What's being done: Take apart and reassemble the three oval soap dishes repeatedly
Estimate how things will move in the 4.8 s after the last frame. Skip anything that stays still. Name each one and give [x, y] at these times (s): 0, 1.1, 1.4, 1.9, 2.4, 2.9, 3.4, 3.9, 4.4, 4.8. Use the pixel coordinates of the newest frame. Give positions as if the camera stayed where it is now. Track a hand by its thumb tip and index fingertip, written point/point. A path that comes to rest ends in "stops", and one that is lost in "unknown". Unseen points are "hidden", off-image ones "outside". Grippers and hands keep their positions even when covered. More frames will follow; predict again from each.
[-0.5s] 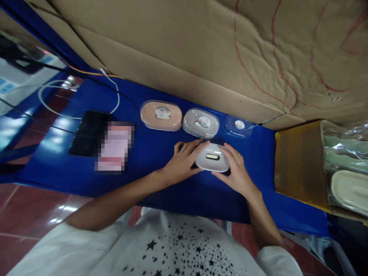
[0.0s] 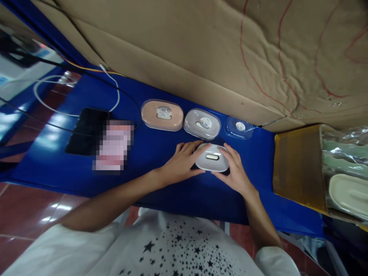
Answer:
gray slotted soap dish tray: [212, 158] [209, 166] [210, 163] [210, 164] [211, 158] [211, 158] [229, 151] [238, 142] stops
cream oval soap dish base: [212, 157] [209, 164] [210, 162] [211, 163] hidden hidden hidden hidden hidden hidden
clear oval lid with sticker: [239, 127] [239, 127] [239, 127] [235, 143] [212, 154] [212, 156] [229, 149] [239, 140] stops
peach slotted soap dish tray: [162, 116] [162, 116] [162, 116] [162, 116] [162, 116] [162, 116] [162, 116] [163, 117] [178, 162] [177, 162]
clear oval lid with sticker: [163, 113] [163, 113] [163, 113] [163, 113] [163, 113] [163, 113] [163, 113] [163, 114] [178, 160] [167, 129]
left hand: [205, 170]/[211, 145] [201, 179]/[209, 152] [201, 176]/[211, 150] [200, 175]/[212, 149] [203, 169]/[208, 138] [204, 169]/[211, 140] [202, 160]/[209, 141] [179, 130]/[182, 114] [176, 175]/[192, 161] [170, 141]/[175, 123]
right hand: [214, 170]/[220, 148] [211, 180]/[213, 154] [228, 156]/[235, 137] [232, 156]/[241, 137] [218, 171]/[223, 149] [212, 171]/[216, 152] [230, 163]/[235, 145] [235, 156]/[239, 143] [221, 165]/[218, 154] [209, 177]/[202, 167]

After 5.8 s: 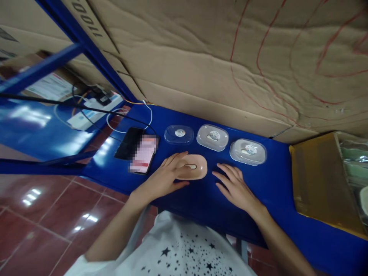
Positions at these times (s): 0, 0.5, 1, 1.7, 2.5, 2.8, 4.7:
peach slotted soap dish tray: [190, 167] [185, 160] [187, 166] [181, 150] [178, 151] stops
cream oval soap dish base: [191, 166] [196, 168] [185, 183] stops
gray slotted soap dish tray: [212, 138] [212, 138] [212, 138] [212, 138] [212, 138] [212, 138] [216, 151]
clear oval lid with sticker: [213, 136] [213, 136] [213, 136] [213, 136] [213, 129] [212, 128] [209, 132]
left hand: [186, 181]/[194, 168] [184, 174]/[188, 158] [183, 173]/[185, 155] [185, 169]/[188, 152] [214, 142]/[216, 121] [214, 138]/[213, 121] [207, 162]/[213, 147]
right hand: [219, 183]/[212, 173] [219, 183]/[212, 174] [218, 186]/[210, 174] [212, 193]/[204, 181] [224, 181]/[218, 167] [222, 180]/[217, 165] [214, 183]/[209, 175]

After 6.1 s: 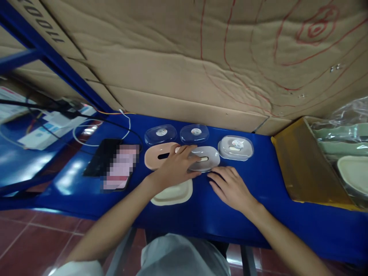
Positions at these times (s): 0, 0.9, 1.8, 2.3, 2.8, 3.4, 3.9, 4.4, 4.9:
gray slotted soap dish tray: [236, 149] [236, 149] [236, 149] [235, 154] [236, 164] [235, 164] [247, 175] [236, 153] [229, 156]
clear oval lid with sticker: [236, 146] [236, 146] [236, 146] [235, 151] [237, 140] [227, 137] stops
cream oval soap dish base: [173, 192] [173, 192] [173, 192] [167, 183] [161, 179] stops
gray slotted soap dish tray: [202, 159] [203, 152] [199, 151] stops
cream oval soap dish base: [203, 159] [208, 172] [206, 177] stops
left hand: [198, 171]/[202, 159] [201, 164]/[198, 153] [195, 161]/[197, 150] [178, 193]/[181, 178] [218, 200]/[223, 189] [211, 194]/[216, 189] [213, 197]/[218, 191] [214, 198]/[216, 195] [213, 198]/[215, 196]
right hand: [212, 181]/[208, 175] [211, 186]/[205, 182] [211, 192]/[202, 192] [236, 164]/[237, 150] [237, 149]/[237, 137] [232, 166]/[230, 151] [245, 185]/[241, 171] [233, 164]/[230, 156] [231, 168]/[226, 161]

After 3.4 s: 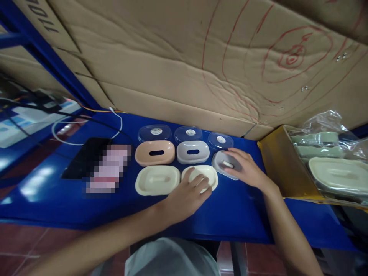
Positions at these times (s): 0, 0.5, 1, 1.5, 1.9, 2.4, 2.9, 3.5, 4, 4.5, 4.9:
gray slotted soap dish tray: [228, 165] [239, 175] [229, 155] [223, 158] [225, 158] [229, 158] stops
peach slotted soap dish tray: [155, 153] [155, 153] [155, 153] [155, 153] [155, 153] [155, 153] [153, 158] [155, 175] stops
cream oval soap dish base: [158, 180] [158, 180] [158, 180] [158, 180] [158, 180] [158, 182] [158, 181] [155, 189] [157, 177] stops
cream oval soap dish base: [200, 179] [200, 179] [200, 180] [199, 179] [192, 185] stops
left hand: [206, 194]/[210, 189] [208, 197]/[212, 191] [209, 198]/[211, 195] [208, 198]/[209, 195] [189, 181]/[194, 173] [158, 195]/[154, 176] [155, 193]/[152, 175] [152, 191]/[144, 170] [153, 191]/[147, 172] [152, 191]/[148, 172] [150, 190]/[145, 172]
right hand: [225, 167]/[223, 153] [237, 185]/[233, 171] [226, 165]/[223, 158] [225, 169]/[220, 163] [229, 170]/[224, 167] [175, 168]/[169, 164] [163, 165]/[162, 163] [163, 192]/[159, 188] [165, 193]/[159, 191] [167, 146]/[160, 136] [157, 149]/[153, 131]

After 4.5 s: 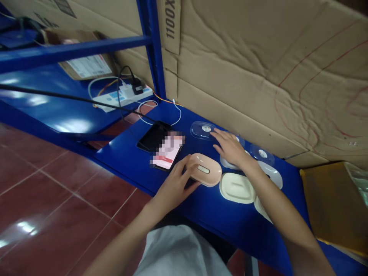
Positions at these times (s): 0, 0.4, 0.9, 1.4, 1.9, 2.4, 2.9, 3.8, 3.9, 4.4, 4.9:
peach slotted soap dish tray: [204, 170] [204, 169] [203, 171] [204, 169] [202, 143] [204, 140] stops
clear oval lid with sticker: [204, 130] [202, 133] [208, 161] [204, 167] [202, 141] [204, 137] stops
gray slotted soap dish tray: [228, 162] [228, 162] [228, 162] [228, 162] [228, 162] [235, 158] [236, 158] [230, 169] stops
cream oval soap dish base: [237, 189] [237, 189] [237, 189] [237, 189] [237, 189] [237, 189] [236, 182] [230, 179] [230, 179] [231, 168] [231, 169]
left hand: [198, 180]/[200, 163] [196, 179]/[199, 162] [196, 179]/[193, 157] [195, 178]/[194, 159] [193, 176]/[196, 161] [213, 195]/[219, 180] [219, 187]/[227, 172] [218, 179]/[231, 158] [217, 178]/[230, 159] [215, 177]/[227, 159] [219, 177]/[226, 158]
right hand: [214, 145]/[209, 135] [202, 145]/[203, 128] [209, 174]/[210, 154] [203, 181]/[203, 162] [202, 153]/[203, 137] [235, 163]/[235, 149] [240, 168]/[239, 161] [234, 182]/[233, 173] [234, 182]/[232, 173] [232, 183]/[229, 175] [238, 154]/[236, 141]

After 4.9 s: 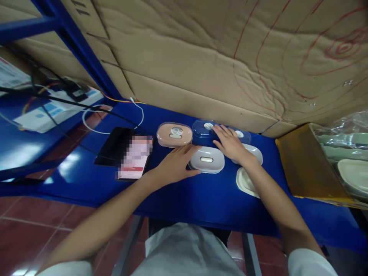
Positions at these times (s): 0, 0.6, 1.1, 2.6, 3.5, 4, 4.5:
gray slotted soap dish tray: [252, 155] [252, 155] [252, 155] [240, 155] [241, 156] [230, 173] [221, 176]
cream oval soap dish base: [248, 182] [248, 182] [248, 182] [248, 182] [249, 187] [229, 181] [229, 173]
gray slotted soap dish tray: [206, 159] [205, 163] [210, 165] [210, 141] stops
clear oval lid with sticker: [206, 128] [212, 139] [211, 162] [211, 139] stops
left hand: [198, 171]/[202, 149] [198, 173]/[200, 143] [203, 176]/[206, 144] [200, 172]/[208, 157] [224, 199]/[228, 190] [214, 180]/[220, 171] [214, 186]/[222, 171]
right hand: [214, 141]/[210, 128] [216, 150]/[215, 135] [219, 176]/[216, 158] [231, 152]/[229, 137] [244, 167]/[246, 146] [234, 185]/[233, 159] [222, 191]/[223, 163]

